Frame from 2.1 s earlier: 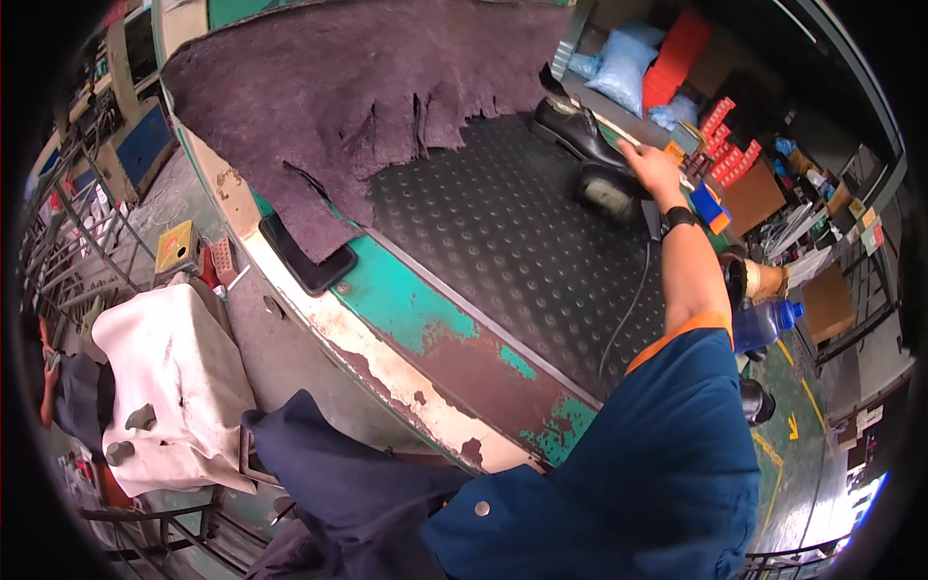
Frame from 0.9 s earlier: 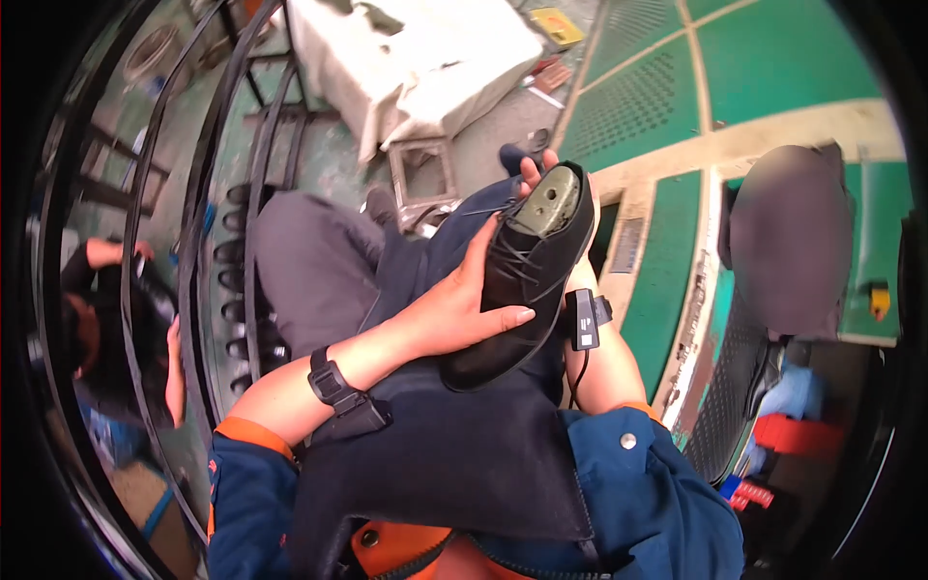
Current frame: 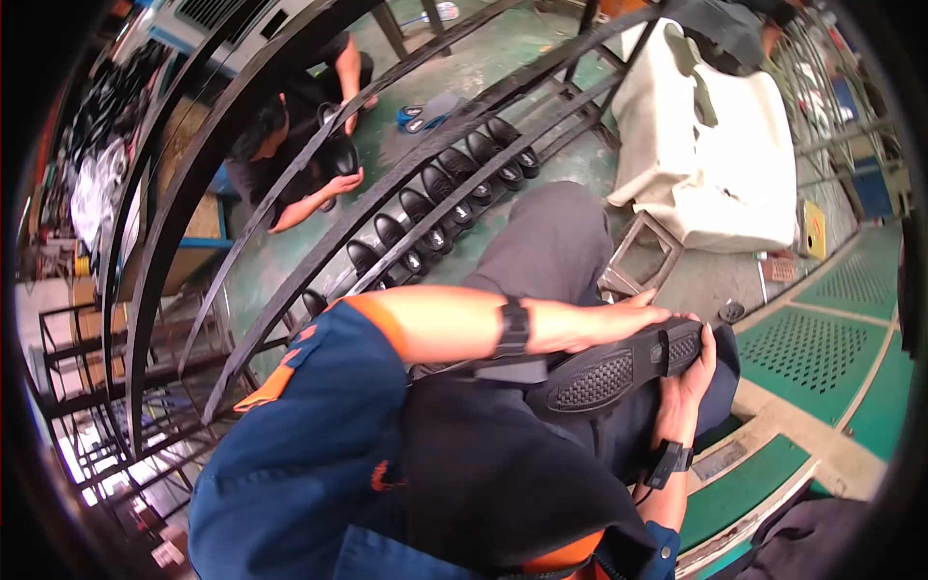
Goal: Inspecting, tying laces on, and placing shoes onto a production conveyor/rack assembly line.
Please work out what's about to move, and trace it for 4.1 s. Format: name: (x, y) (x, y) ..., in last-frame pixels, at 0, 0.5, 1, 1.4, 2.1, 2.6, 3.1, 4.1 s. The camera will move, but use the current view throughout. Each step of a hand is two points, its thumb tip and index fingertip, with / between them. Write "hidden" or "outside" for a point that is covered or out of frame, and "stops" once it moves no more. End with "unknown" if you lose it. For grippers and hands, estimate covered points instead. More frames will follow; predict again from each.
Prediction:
black leather lace-up shoe: (621, 367) (601, 357) (609, 360) (665, 357) (651, 360) (634, 368) (625, 396) (523, 255)
left hand: (661, 311)/(648, 297) (692, 282)/(691, 301) (689, 283)/(700, 303) (662, 293)/(679, 326) (650, 282)/(668, 292) (624, 329)/(648, 353) (630, 335)/(644, 383) (534, 312)/(525, 256)
right hand: (705, 323)/(689, 313) (697, 305)/(672, 293) (716, 315)/(682, 296) (730, 299)/(699, 275) (736, 298)/(712, 278) (720, 287)/(683, 275) (706, 305)/(694, 283) (595, 226)/(548, 207)

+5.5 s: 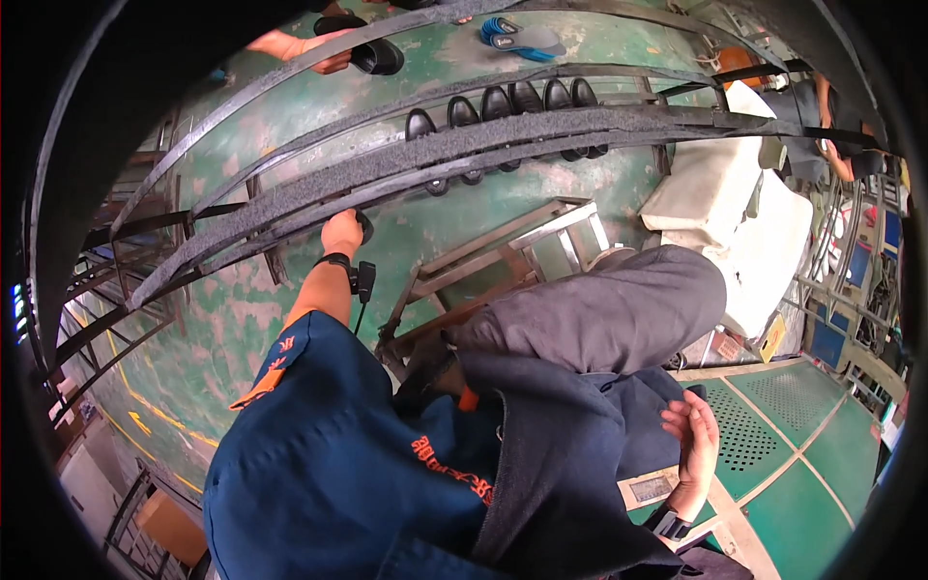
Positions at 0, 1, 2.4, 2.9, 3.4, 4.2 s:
black leather lace-up shoe: hidden outside hidden (680, 536) (662, 459) (649, 456)
olive green shoe last: hidden outside hidden (759, 524) (723, 439) (717, 446)
left hand: (358, 225)/(353, 218) (743, 262)/(737, 252) (738, 377)/(741, 373) (733, 538)/(744, 511) (697, 448)/(706, 432) (693, 440)/(721, 431)
right hand: (699, 407)/(689, 392) outside outside (706, 533)/(718, 520) (722, 462)/(719, 430) (714, 466)/(710, 431)

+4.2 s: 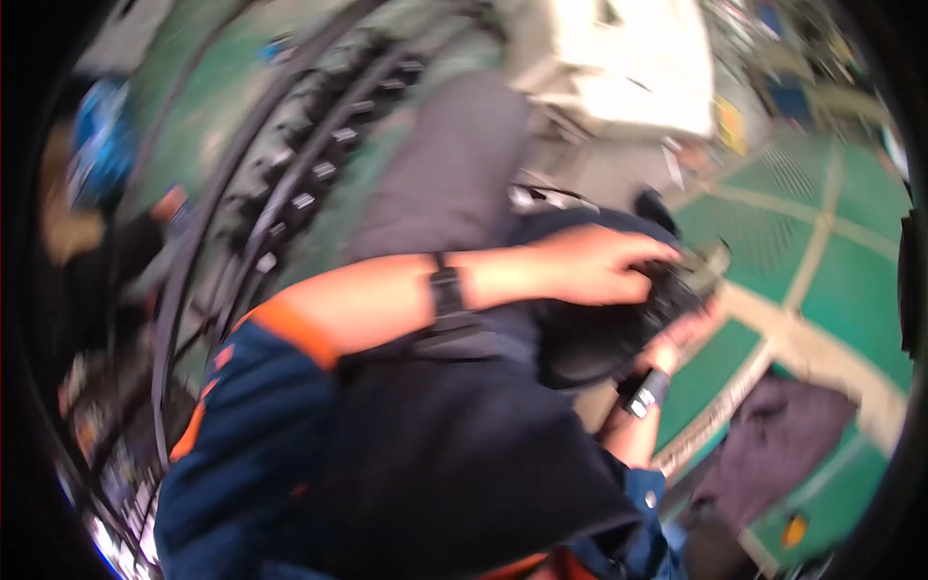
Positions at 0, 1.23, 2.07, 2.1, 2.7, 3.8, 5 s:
black leather lace-up shoe: (626, 322) (639, 327) (642, 322) (642, 323) (621, 312) (624, 318) (634, 302)
olive green shoe last: (705, 270) (687, 280) (695, 273) (694, 273) (683, 262) (691, 279) (682, 245)
left hand: (639, 286)/(675, 256) (641, 277)/(664, 274) (673, 276)/(670, 267) (674, 270)/(666, 259) (634, 178)/(634, 147) (572, 73)/(577, 82) (602, 280)/(595, 253)
right hand: (714, 295)/(687, 257) (717, 308)/(694, 242) (724, 307)/(699, 240) (723, 306)/(698, 239) (711, 294)/(692, 236) (715, 310)/(698, 248) (716, 305)/(702, 259)

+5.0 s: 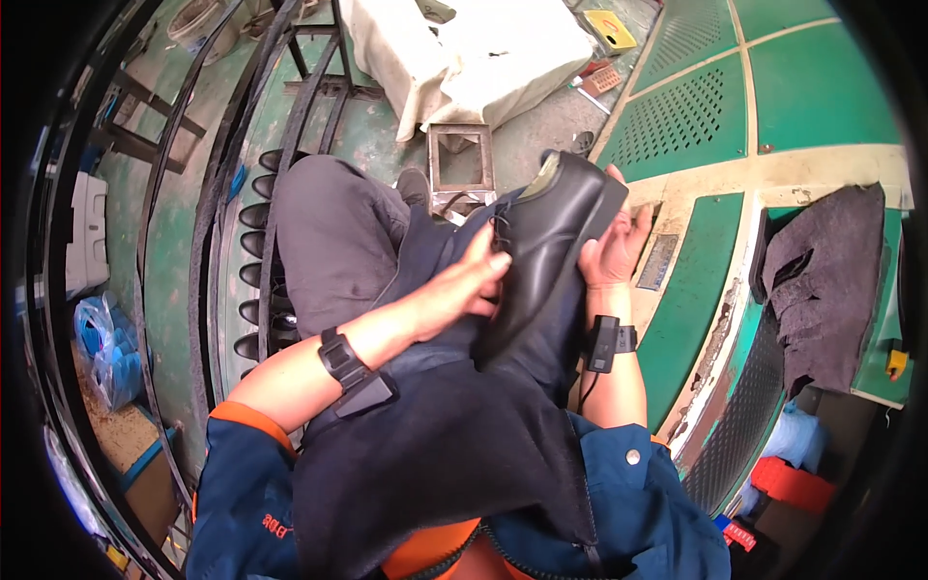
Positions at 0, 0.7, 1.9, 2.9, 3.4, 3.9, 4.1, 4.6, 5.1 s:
black leather lace-up shoe: (548, 254) (458, 264) (447, 197) (323, 185) (308, 173) (341, 112) (355, 101) (331, 130) (238, 291)
olive green shoe last: (544, 174) hidden hidden (473, 195) outside stops
left hand: (500, 254)/(499, 232) (435, 253)/(436, 232) (451, 165)/(500, 169) (318, 298)/(274, 147) (312, 228)/(349, 202) (377, 276)/(355, 208) (411, 293)/(385, 247) (400, 269)/(376, 268) (215, 309)/(219, 291)
right hand: (645, 200)/(605, 168) (528, 178)/(516, 176) (540, 134)/(500, 138) (544, 210)/(490, 212) (463, 86)/(403, 114) (469, 188)/(411, 138) (449, 203)/(413, 136) (416, 214)/(399, 148) (386, 218)/(367, 213)

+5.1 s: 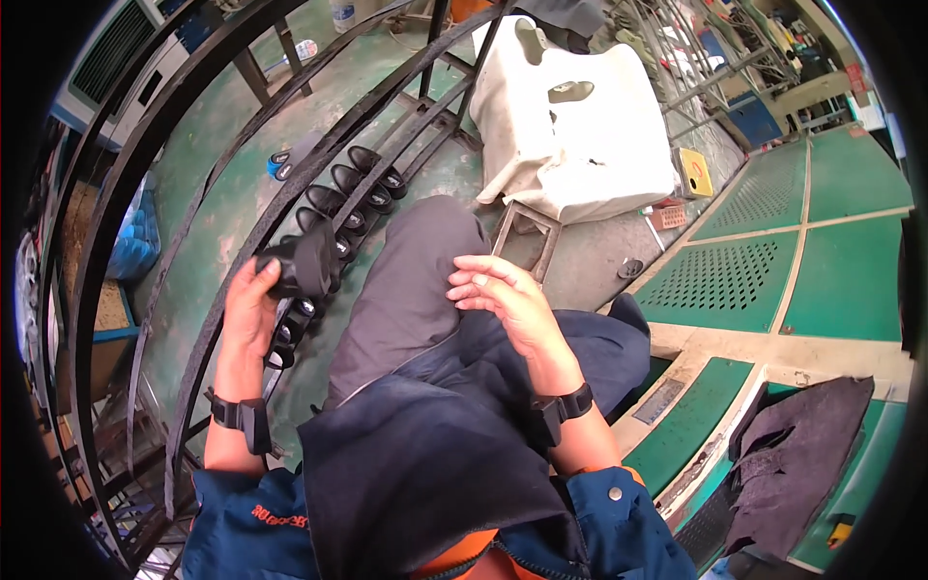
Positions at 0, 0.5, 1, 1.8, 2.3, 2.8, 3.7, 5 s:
black leather lace-up shoe: (302, 261) (326, 378) (267, 414) (222, 418) stops
black leather lace-up shoe: hidden hidden hidden hidden hidden (731, 444) (729, 547) (549, 343)
left hand: (278, 265)/(286, 252) (329, 365)/(330, 363) (278, 425)/(271, 422) (322, 271)/(323, 252) (407, 173)/(411, 163) (485, 210)/(481, 193) (612, 300)/(624, 296) (522, 316)/(531, 332)
right hand: (478, 277)/(460, 263) (502, 289)/(491, 283) (494, 287)/(487, 286) (668, 271)/(653, 248) (761, 500)/(759, 488) (776, 421)/(785, 419) (745, 563)/(750, 536) (610, 291)/(595, 282)

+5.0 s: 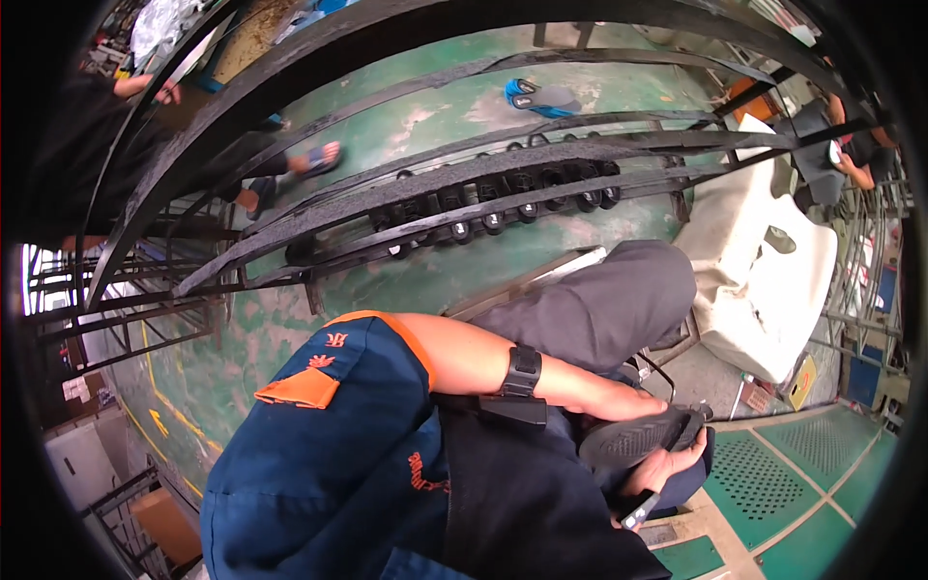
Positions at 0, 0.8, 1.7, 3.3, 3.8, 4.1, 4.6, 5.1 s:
black leather lace-up shoe: (642, 436) (626, 418) (618, 422) (770, 410) (691, 382) (703, 353) (706, 318) (680, 304)
olive green shoe last: hidden hidden hidden (631, 440) (780, 269) stops
left hand: (666, 413)/(648, 422) (707, 382)/(688, 378) (702, 404)/(691, 414) (727, 432)/(743, 368) (666, 408)/(739, 430) (653, 378)/(712, 393) (645, 398)/(644, 383) (640, 340)/(643, 313)
right hand: (703, 432)/(700, 416) (708, 414)/(703, 396) (703, 426)/(697, 394) (686, 461)/(671, 418) (759, 368)/(732, 333) (728, 403)/(702, 346) (707, 363)/(727, 324) (709, 361)/(712, 326)

